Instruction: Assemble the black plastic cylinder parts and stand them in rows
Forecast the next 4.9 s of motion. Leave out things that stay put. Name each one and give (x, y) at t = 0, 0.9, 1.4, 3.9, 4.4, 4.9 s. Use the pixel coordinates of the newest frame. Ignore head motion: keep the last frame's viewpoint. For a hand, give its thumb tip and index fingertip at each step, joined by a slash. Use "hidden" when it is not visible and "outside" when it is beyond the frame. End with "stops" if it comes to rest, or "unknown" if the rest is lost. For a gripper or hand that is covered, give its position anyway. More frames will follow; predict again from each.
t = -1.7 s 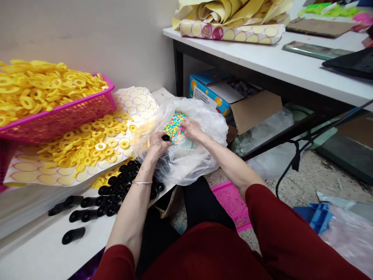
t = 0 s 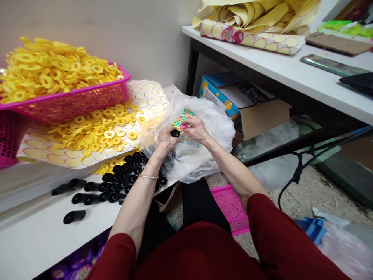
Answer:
black plastic cylinder part: (175, 133) (102, 216) (103, 213) stops
black plastic cylinder part: (75, 216) (75, 216) (75, 216) (59, 225) (166, 131) (180, 130)
left hand: (179, 137)/(179, 131) (112, 210)/(102, 208) (113, 207)/(103, 203) (77, 212)/(65, 213) (172, 137)/(172, 131) (187, 134)/(184, 129)
right hand: (184, 128)/(181, 129) (186, 131)/(185, 130) (170, 166)/(165, 158) (184, 129)/(191, 130) (187, 126)/(189, 125) (184, 128)/(183, 129)

